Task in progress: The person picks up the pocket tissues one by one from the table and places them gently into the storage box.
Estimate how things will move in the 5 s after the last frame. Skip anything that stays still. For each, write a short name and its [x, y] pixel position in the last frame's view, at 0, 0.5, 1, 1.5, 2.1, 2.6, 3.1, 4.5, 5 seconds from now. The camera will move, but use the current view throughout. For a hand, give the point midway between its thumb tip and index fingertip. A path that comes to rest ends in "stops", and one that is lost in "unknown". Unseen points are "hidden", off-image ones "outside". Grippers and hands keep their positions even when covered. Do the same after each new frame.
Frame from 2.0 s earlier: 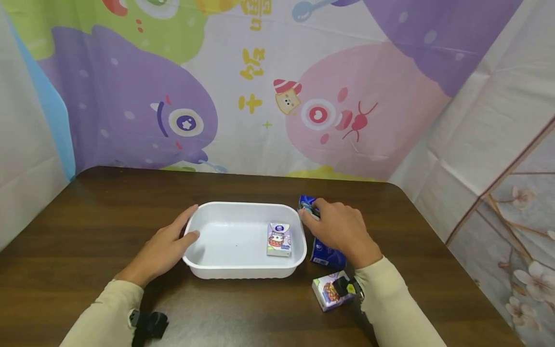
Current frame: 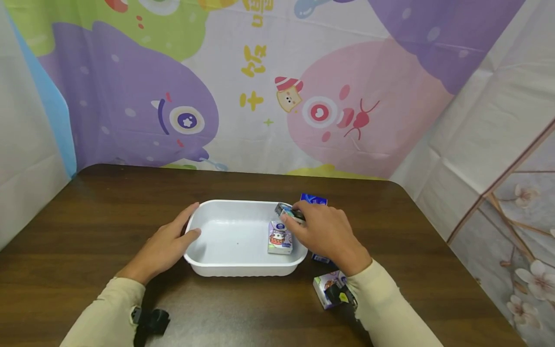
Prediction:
blue-green floral tissue pack with black label: [290, 212] [287, 215] [285, 219] [284, 222] [283, 223] [283, 224] stops
right hand: [285, 212] [282, 215] [278, 220] [277, 225] [276, 226] [277, 230] [279, 231] [284, 229] [285, 222]

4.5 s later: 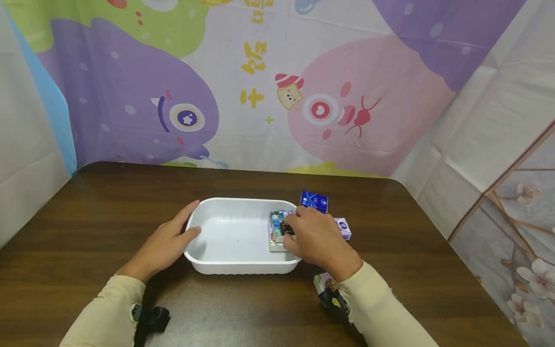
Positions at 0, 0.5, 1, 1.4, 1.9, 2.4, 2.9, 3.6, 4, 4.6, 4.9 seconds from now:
right hand: [285, 227] [285, 220] [291, 215] [299, 211] [305, 209] [309, 208] [315, 205] [322, 209] [324, 212] [325, 217] [324, 218]

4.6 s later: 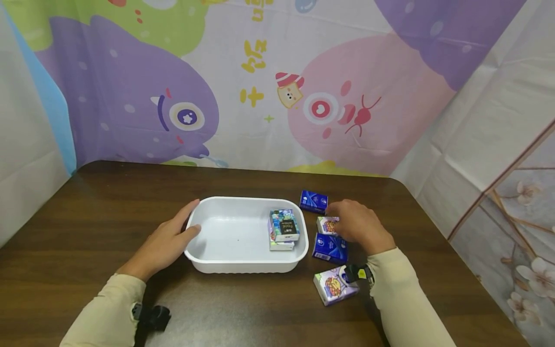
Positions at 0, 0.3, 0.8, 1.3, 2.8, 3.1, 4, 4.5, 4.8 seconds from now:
purple and white tissue pack with cartoon lion: [329, 226] [329, 226] [329, 226] [328, 224] [322, 221] [321, 218] [316, 209] [311, 205] [308, 205]
right hand: [325, 216] [324, 217] [326, 222] [324, 221] [317, 216] [317, 214] [312, 206] [309, 202] [306, 202]

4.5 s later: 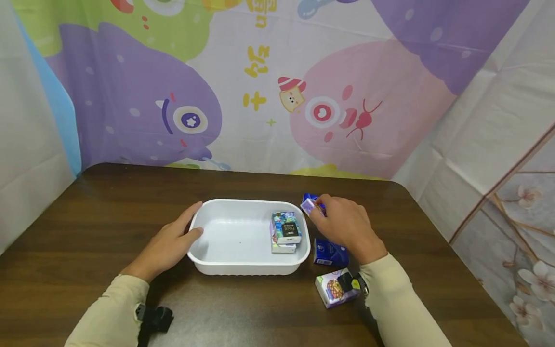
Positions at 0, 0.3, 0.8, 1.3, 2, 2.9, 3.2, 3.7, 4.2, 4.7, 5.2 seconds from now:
purple and white tissue pack with cartoon lion: [312, 207] [309, 207] [302, 207] [295, 211] [284, 218] [267, 236] [261, 242] [257, 249] [256, 251] [252, 254] [249, 254]
right hand: [310, 205] [308, 204] [301, 207] [293, 209] [281, 218] [263, 233] [258, 238] [255, 244] [257, 247] stops

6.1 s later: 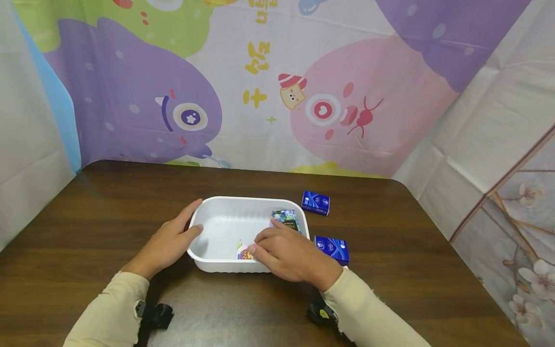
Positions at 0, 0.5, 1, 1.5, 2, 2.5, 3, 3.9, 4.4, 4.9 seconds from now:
right hand: [251, 248] [250, 249] [255, 243] [264, 233] [271, 224] [291, 208] [300, 206] [310, 203] [310, 205] [311, 208]

